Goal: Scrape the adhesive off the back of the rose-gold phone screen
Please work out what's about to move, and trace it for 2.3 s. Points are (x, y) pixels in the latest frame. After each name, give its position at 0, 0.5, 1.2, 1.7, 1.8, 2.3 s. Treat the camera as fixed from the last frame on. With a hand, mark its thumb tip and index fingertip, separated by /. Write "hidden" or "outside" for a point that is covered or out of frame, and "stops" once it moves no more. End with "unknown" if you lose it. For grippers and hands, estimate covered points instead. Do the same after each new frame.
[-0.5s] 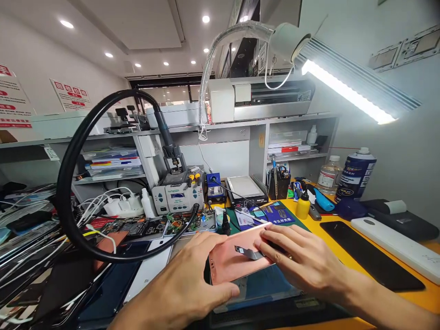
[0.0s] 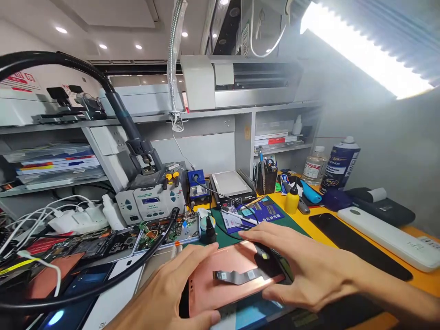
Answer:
rose-gold backed phone screen: (235, 277) (236, 278) (236, 274) (239, 239) (240, 228) (240, 221)
right hand: (275, 294)/(243, 238) (275, 303)/(247, 241) (269, 296)/(245, 256) (268, 251)/(253, 229) (272, 239)/(256, 222) (275, 232)/(258, 219)

